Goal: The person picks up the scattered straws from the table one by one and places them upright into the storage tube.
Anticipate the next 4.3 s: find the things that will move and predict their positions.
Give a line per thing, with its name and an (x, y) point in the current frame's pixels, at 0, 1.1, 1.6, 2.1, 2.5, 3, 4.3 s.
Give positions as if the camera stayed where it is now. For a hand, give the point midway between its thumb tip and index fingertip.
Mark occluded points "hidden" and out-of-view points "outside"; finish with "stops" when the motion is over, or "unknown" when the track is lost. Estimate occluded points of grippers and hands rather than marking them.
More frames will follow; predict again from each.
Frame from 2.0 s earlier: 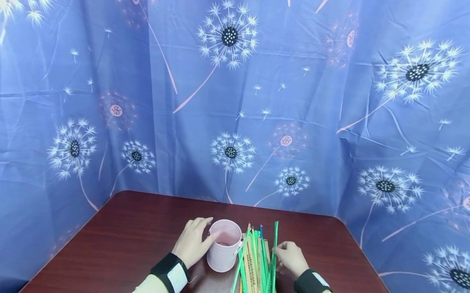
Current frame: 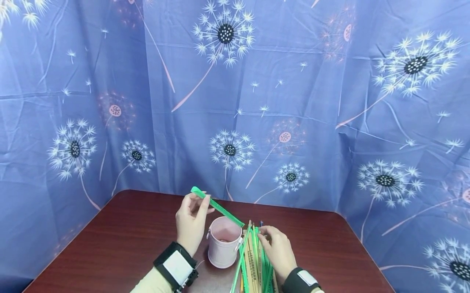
green wrapped straw: (218, 207) (208, 213) (209, 219) (211, 221) (210, 222) (206, 221) (206, 221)
green wrapped straw: hidden (274, 266) (273, 266) (274, 265) (274, 264) (266, 252) (238, 234)
left hand: (209, 197) (207, 199) (210, 204) (214, 212) (213, 215) (212, 224) (238, 225)
right hand: (260, 233) (276, 264) (276, 267) unknown

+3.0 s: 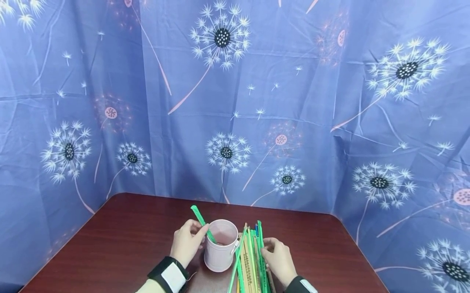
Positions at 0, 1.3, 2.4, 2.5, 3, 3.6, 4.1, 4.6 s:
green wrapped straw: (262, 255) (234, 237) (203, 216) (203, 216) (205, 227) (208, 232) (206, 228) (206, 228)
brown paper-wrapped straw: hidden hidden hidden hidden (266, 260) (267, 262) (269, 263) (258, 243)
left hand: (208, 227) (234, 228) (195, 210) (194, 210) (203, 220) (207, 230) (208, 236) (222, 238)
right hand: (264, 245) (238, 241) (259, 257) (260, 258) (270, 274) (274, 277) (275, 277) (264, 255)

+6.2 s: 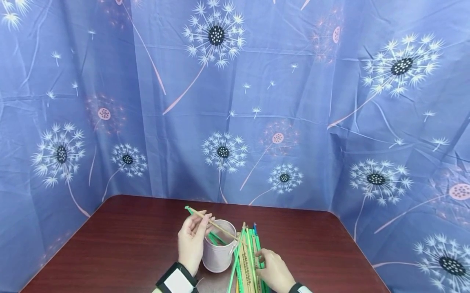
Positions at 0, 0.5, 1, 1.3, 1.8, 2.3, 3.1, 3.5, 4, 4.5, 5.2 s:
brown paper-wrapped straw: (214, 225) (205, 217) (205, 223) (208, 229) (208, 231) (208, 224) stops
green wrapped straw: hidden (261, 262) (263, 262) (262, 262) (261, 260) (258, 254) (241, 242) (233, 247) (225, 238) (201, 222) (193, 223)
left hand: (209, 214) (196, 208) (201, 214) (206, 223) (208, 228) (203, 229) (229, 233) (231, 231) (221, 226) (188, 209) (182, 214)
right hand: (258, 264) (266, 275) (268, 275) (269, 274) (267, 269) (264, 261) (246, 254) (241, 259) (246, 258) (260, 262) (259, 272)

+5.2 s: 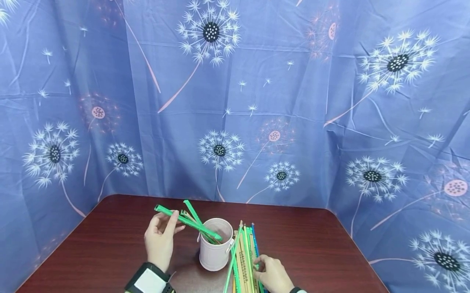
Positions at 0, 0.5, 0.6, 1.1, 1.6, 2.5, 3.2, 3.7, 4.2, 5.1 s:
green wrapped straw: (189, 222) (197, 229) (199, 231) (202, 234) (200, 232) (200, 232) (200, 232) hidden hidden hidden
brown paper-wrapped straw: hidden hidden hidden (254, 262) (254, 259) (239, 244) (231, 250) (215, 236) (188, 224) (193, 227)
left hand: (178, 213) (193, 223) (197, 226) (203, 232) (206, 240) (223, 234) (230, 237) (213, 225) (184, 217) (193, 224)
right hand: (256, 270) (256, 273) (256, 273) (257, 274) (261, 266) (245, 254) (236, 258) (239, 263) (253, 263) (256, 272)

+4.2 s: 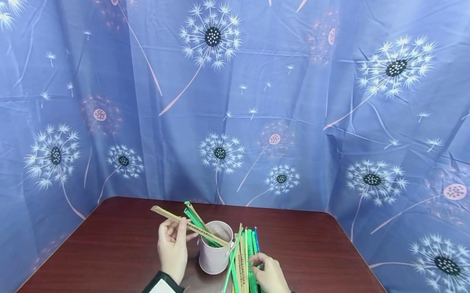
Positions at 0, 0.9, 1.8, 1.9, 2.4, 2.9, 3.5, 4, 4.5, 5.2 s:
brown paper-wrapped straw: (189, 226) (195, 229) (200, 233) stops
small bunch of green wrapped straws: (250, 260) (251, 261) (251, 258) (252, 257) (247, 245) (233, 246) (226, 250) (218, 240) (200, 222) (196, 224)
left hand: (184, 220) (193, 227) (202, 237) (203, 237) (213, 241) (228, 237) (227, 237) (215, 228) (196, 212) (194, 218)
right hand: (253, 266) (256, 276) (258, 274) (259, 272) (252, 264) (240, 267) (236, 274) (239, 266) (251, 270) (259, 274)

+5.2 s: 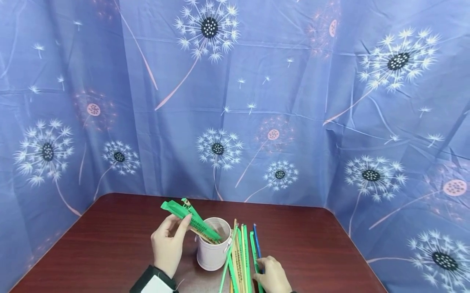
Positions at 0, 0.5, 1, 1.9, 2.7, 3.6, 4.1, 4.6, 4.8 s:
small bunch of green wrapped straws: (193, 221) (197, 226) stops
green wrapped straw: (256, 260) (256, 260) (256, 260) (250, 260) (250, 249) (234, 242) (225, 244) stops
left hand: (191, 215) (197, 223) (203, 234) (203, 236) (211, 242) (228, 236) (224, 235) (223, 236) (219, 232)
right hand: (257, 270) (258, 273) (258, 273) (256, 273) (257, 261) (235, 258) (231, 264) stops

